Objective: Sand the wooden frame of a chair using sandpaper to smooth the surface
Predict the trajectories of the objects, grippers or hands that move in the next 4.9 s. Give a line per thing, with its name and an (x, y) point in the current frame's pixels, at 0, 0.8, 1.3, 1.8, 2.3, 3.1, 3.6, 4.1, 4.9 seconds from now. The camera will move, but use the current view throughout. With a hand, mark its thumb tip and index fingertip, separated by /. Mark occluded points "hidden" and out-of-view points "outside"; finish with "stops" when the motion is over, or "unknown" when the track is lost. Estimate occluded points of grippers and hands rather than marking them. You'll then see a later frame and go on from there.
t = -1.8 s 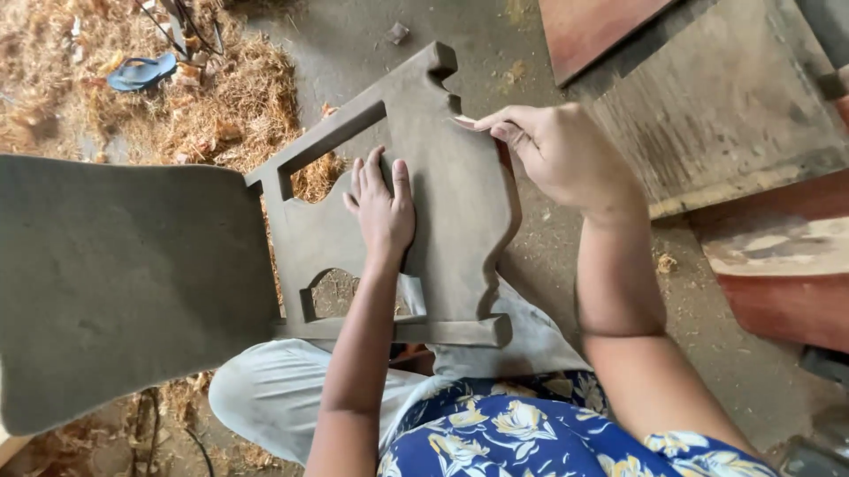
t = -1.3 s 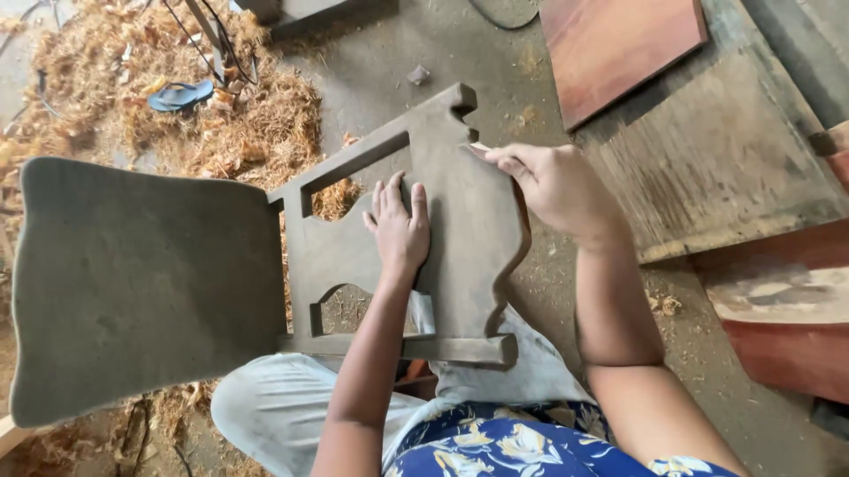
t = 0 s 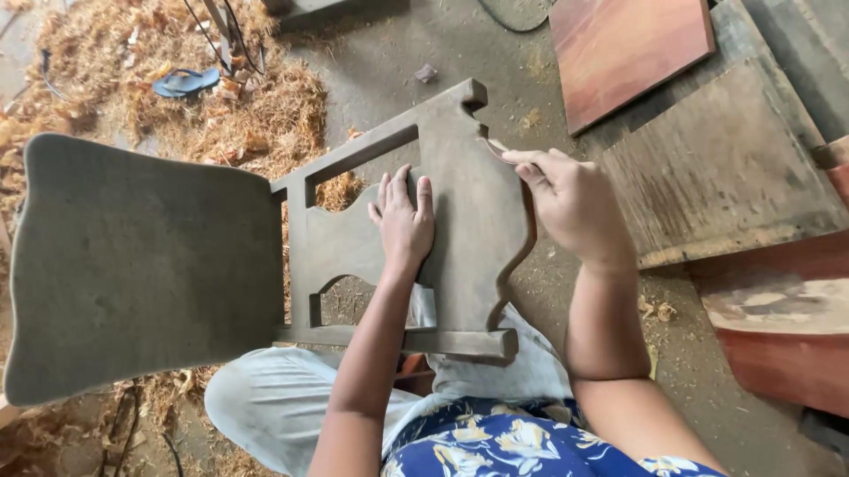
small folded piece of sandpaper: (497, 147) (477, 150) (491, 138) (499, 143) (494, 144) (488, 142) (490, 143) (482, 137) (485, 138)
right hand: (519, 168)/(508, 161) (493, 166)/(485, 163) (512, 138)/(491, 144) (521, 151)/(500, 147) (521, 165)/(502, 151) (500, 159)/(488, 158) (494, 145)/(484, 146) (491, 159)/(482, 144) (486, 163)/(483, 146)

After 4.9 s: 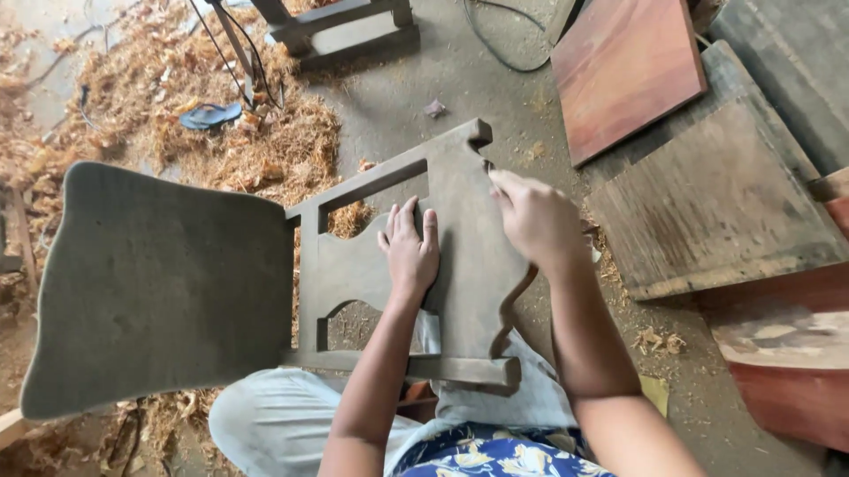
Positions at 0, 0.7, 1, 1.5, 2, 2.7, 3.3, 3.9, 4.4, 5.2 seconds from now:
small folded piece of sandpaper: (491, 171) (488, 179) (491, 179) (521, 183) (515, 203) (496, 197) (505, 202) stops
left hand: (431, 212)/(418, 200) (430, 214)/(416, 202) (428, 213)/(415, 200) (433, 208)/(427, 205) (440, 233)/(420, 215) (439, 233)/(422, 217) (442, 238)/(425, 221) stops
right hand: (491, 193)/(488, 179) (500, 199)/(487, 186) (513, 196)/(495, 194) (529, 193)/(531, 221) (530, 210)/(518, 199) (488, 208)/(497, 214) (516, 222)/(506, 207) (511, 210)/(501, 209) (515, 216)/(505, 214) (517, 205)/(499, 199)

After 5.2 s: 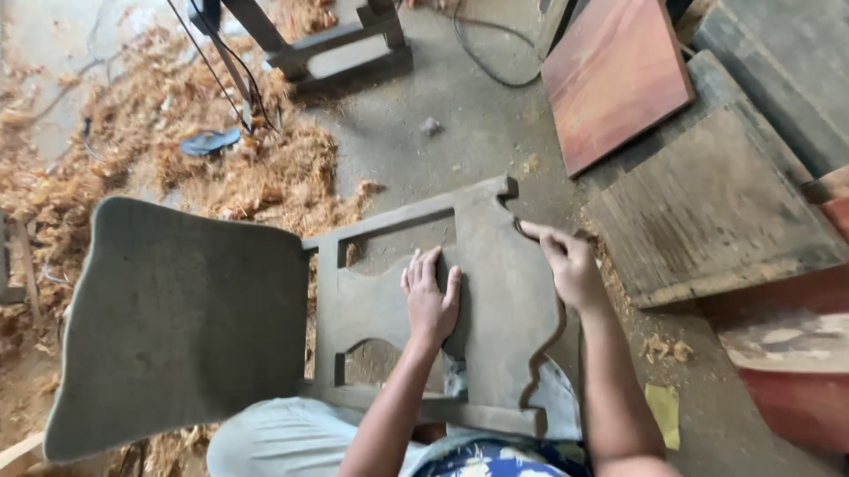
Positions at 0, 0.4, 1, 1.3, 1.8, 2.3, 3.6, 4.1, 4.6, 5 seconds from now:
small folded piece of sandpaper: (523, 228) (521, 232) (521, 239) (525, 242) (519, 240) (528, 226) (528, 237) (531, 247) (536, 211) (492, 220)
right hand: (538, 234)/(519, 228) (536, 245)/(520, 239) (534, 248)/(522, 250) (543, 247)/(535, 253) (535, 250)/(527, 253) (531, 229)/(528, 224) (547, 233)/(534, 239) (536, 259)/(528, 253) (545, 224)/(538, 213) (501, 249)/(488, 232)

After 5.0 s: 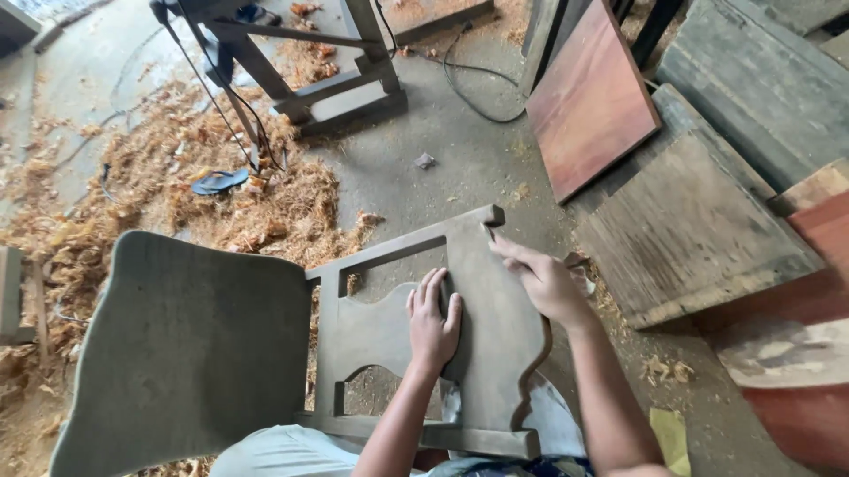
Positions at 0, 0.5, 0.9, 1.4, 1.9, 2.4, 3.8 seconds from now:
small folded piece of sandpaper: (494, 238) (530, 238) (502, 243) (576, 289) (567, 255) (519, 218) (509, 224)
left hand: (458, 297)/(446, 268) (457, 299)/(446, 272) (455, 293)/(443, 270) (458, 285)/(447, 271) (476, 252)/(459, 215) (433, 271)/(428, 270) (448, 266)/(444, 273)
right hand: (503, 265)/(491, 250) (539, 250)/(524, 239) (521, 273)/(505, 270) (600, 271)/(584, 269) (599, 256)/(582, 242) (525, 229)/(519, 223) (504, 224)/(518, 239)

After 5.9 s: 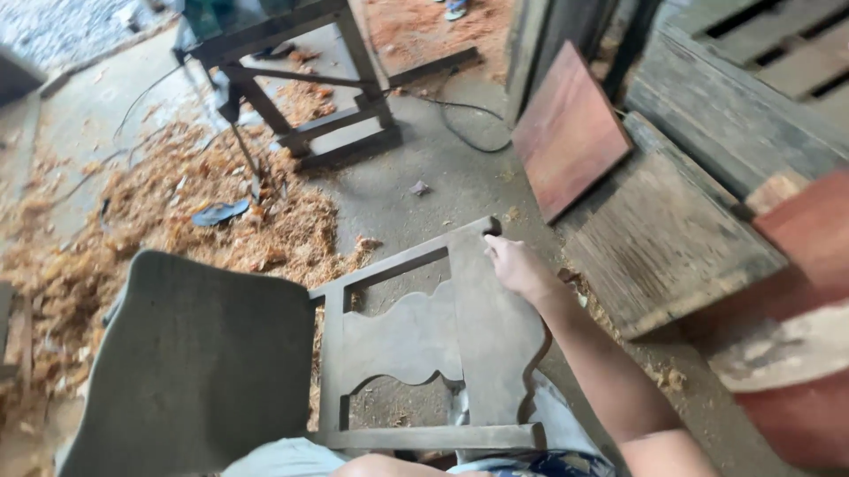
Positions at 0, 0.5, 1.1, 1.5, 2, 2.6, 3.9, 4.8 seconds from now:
small folded piece of sandpaper: (488, 241) (476, 268) (482, 239) (481, 246) (486, 243) (489, 248) hidden (490, 256)
right hand: (492, 253)/(483, 246) (479, 274)/(475, 282) (480, 236)/(499, 255) (482, 246)/(501, 262) (481, 244)/(502, 260) (491, 254)/(497, 266) (516, 274)/(516, 258) (494, 270)/(493, 243)

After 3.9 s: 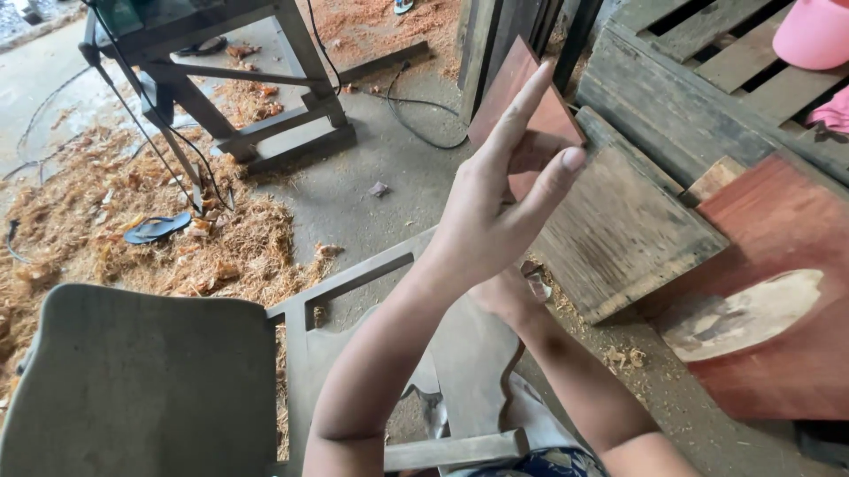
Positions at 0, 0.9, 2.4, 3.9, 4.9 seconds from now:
left hand: (579, 168)/(540, 71) (465, 301)/(426, 244) (437, 328)/(417, 298) (419, 337)/(405, 312) (426, 334)/(413, 309)
right hand: (489, 271)/(488, 253) (466, 267)/(465, 238) (462, 255)/(479, 263) (462, 270)/(470, 270) (474, 271)/(486, 266)

